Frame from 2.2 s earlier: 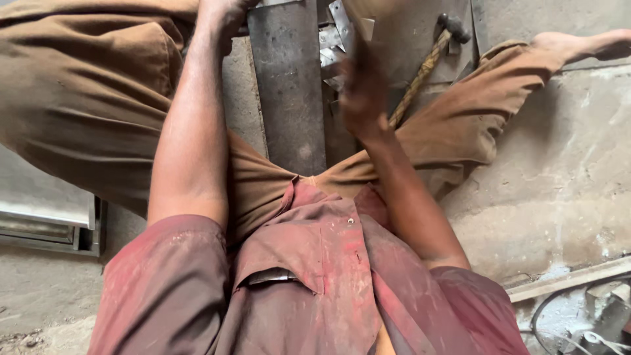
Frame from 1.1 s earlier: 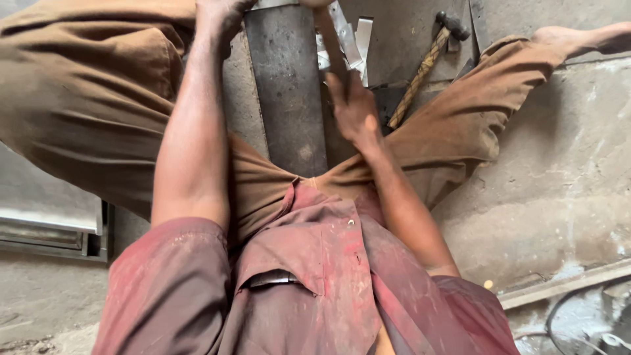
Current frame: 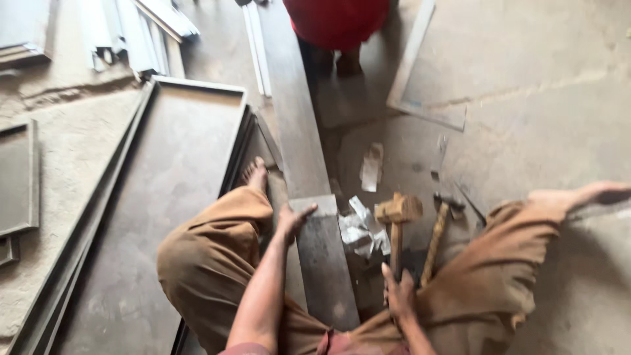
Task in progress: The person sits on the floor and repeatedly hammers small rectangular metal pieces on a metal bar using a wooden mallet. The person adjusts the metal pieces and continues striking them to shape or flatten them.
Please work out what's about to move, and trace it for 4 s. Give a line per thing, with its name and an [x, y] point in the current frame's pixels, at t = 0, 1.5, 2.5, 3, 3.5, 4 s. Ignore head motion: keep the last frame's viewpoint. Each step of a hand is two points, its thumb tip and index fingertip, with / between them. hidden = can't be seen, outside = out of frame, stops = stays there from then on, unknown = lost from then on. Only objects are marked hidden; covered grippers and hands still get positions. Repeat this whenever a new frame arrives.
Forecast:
wooden mallet: [397, 219] [517, 249] [446, 219] [421, 217] [475, 213] [478, 228]
left hand: [314, 207]/[299, 204] [322, 211]/[301, 209] [321, 212]/[304, 203] [288, 207]/[305, 197] [305, 196]/[296, 195] [303, 198]/[298, 197]
right hand: [384, 266]/[391, 278] [476, 243]/[470, 241] [398, 254]/[404, 260] [392, 267]/[397, 264] [410, 216]/[401, 221] [375, 230]/[373, 234]

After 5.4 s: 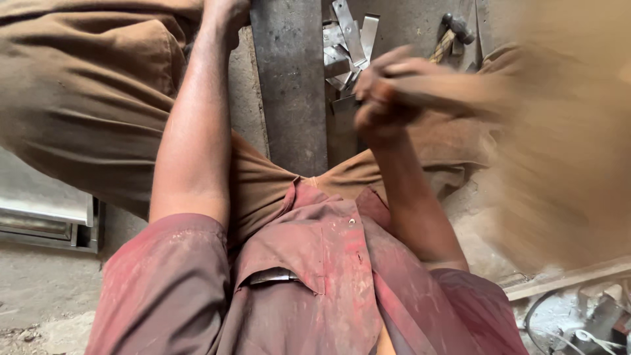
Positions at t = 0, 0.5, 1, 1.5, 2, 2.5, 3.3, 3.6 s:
wooden mallet: [527, 108] [341, 22] [447, 142] [444, 142] [457, 131] [490, 117] [522, 110] [624, 230]
small rectangular metal plate: hidden hidden hidden outside [331, 13] [292, 40] [287, 34] [290, 31]
left hand: outside outside [339, 17]/[342, 7] outside outside [284, 43]/[246, 13] [295, 31]/[258, 11] [295, 32]/[251, 16]
right hand: [374, 80]/[374, 64] [331, 47]/[350, 48] [416, 194]/[406, 205] [414, 184]/[406, 194] [421, 174]/[415, 185] [431, 191]/[428, 192] [431, 147]/[434, 141] [580, 201]/[540, 174]

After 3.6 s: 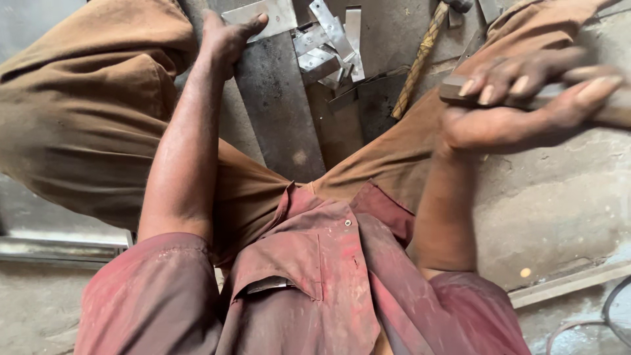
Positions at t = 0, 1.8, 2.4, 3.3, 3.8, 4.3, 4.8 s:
wooden mallet: [601, 110] [355, 24] [373, 31] [345, 24] [355, 25] [349, 28] [380, 15]
small rectangular metal plate: [260, 19] [261, 25] [274, 32] outside outside outside hidden
small rectangular metal plate: hidden hidden hidden hidden hidden [216, 50] outside
left hand: [263, 18]/[227, 16] [265, 27]/outside [277, 43]/[263, 18] [220, 30]/[226, 35] [247, 50]/[236, 49] [216, 43]/[193, 40] [215, 7]/outside
right hand: [547, 93]/[505, 80] [337, 100]/[350, 98] [345, 102]/[353, 102] [327, 99]/[330, 96] [331, 100]/[338, 104] [328, 97]/[335, 102] [345, 90]/[351, 91]

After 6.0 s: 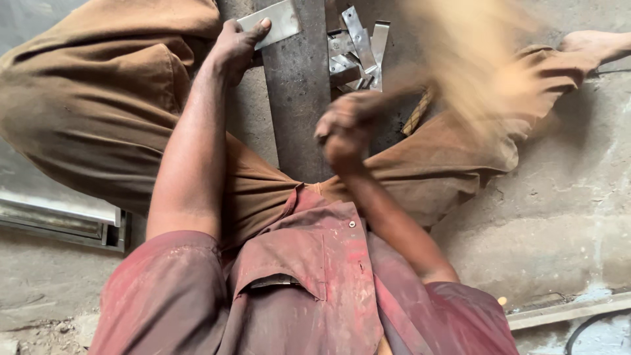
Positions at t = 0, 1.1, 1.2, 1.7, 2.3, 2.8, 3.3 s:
wooden mallet: [454, 64] [351, 33] [502, 24] [521, 137] [324, 40] [354, 45] [495, 73]
small rectangular metal plate: [269, 25] [270, 30] [271, 29] [275, 34] [274, 36] [278, 35] [301, 66]
left hand: [267, 20]/[262, 30] [265, 15]/[257, 15] [265, 19]/[266, 23] [268, 22]/[264, 24] [263, 25]/[265, 26] [264, 29]/[261, 32] [303, 63]/[266, 25]
right hand: [355, 93]/[353, 90] [340, 90]/[353, 83] [363, 106]/[378, 85] [359, 109]/[358, 93] [335, 101]/[348, 96] [336, 90]/[351, 87] [380, 135]/[385, 125]

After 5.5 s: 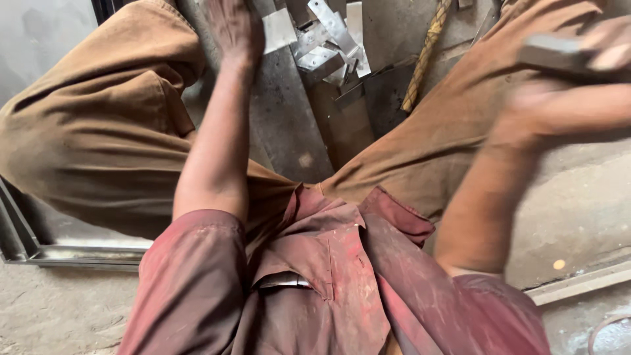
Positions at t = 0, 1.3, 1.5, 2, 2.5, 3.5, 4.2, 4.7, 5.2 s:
wooden mallet: [562, 57] [362, 23] [392, 8] outside outside [436, 55] outside outside outside
small rectangular metal plate: hidden [260, 24] [265, 19] [251, 17] [230, 19] [241, 23] [244, 24] [243, 21] [241, 18]
right hand: [445, 45]/[439, 60] [347, 83]/[364, 81] [359, 71]/[374, 78] [351, 64]/[358, 61] [343, 29]/[343, 37] [291, 68]/[299, 56] [312, 32]/[317, 17] [317, 23]/[317, 21] [321, 26]/[329, 23]

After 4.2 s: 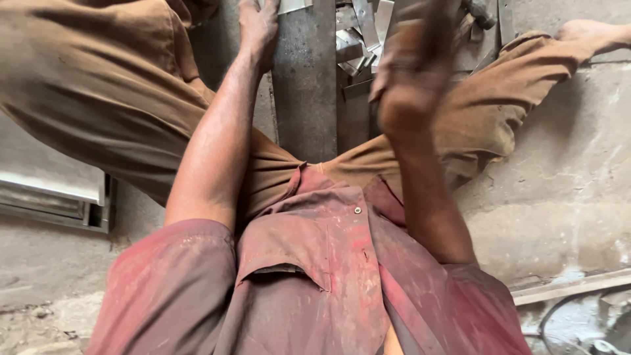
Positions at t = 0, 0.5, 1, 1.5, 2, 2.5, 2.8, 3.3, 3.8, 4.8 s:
wooden mallet: [439, 20] [475, 3] [480, 3] [331, 7] [320, 103] [320, 103] [320, 103] [320, 103] [320, 103] [370, 79]
small rectangular metal plate: [288, 5] [287, 1] outside outside [278, 5] outside outside outside outside hidden
small rectangular metal plate: hidden hidden hidden hidden hidden hidden hidden hidden outside [294, 12]
left hand: outside/[273, 3] outside outside outside outside outside outside outside outside [296, 6]/outside
right hand: [399, 53]/[398, 37] [408, 47]/[399, 41] [393, 44]/[395, 43] [344, 64]/[365, 47] [366, 147]/[374, 135] [450, 158]/[449, 154] outside outside outside [360, 148]/[368, 137]

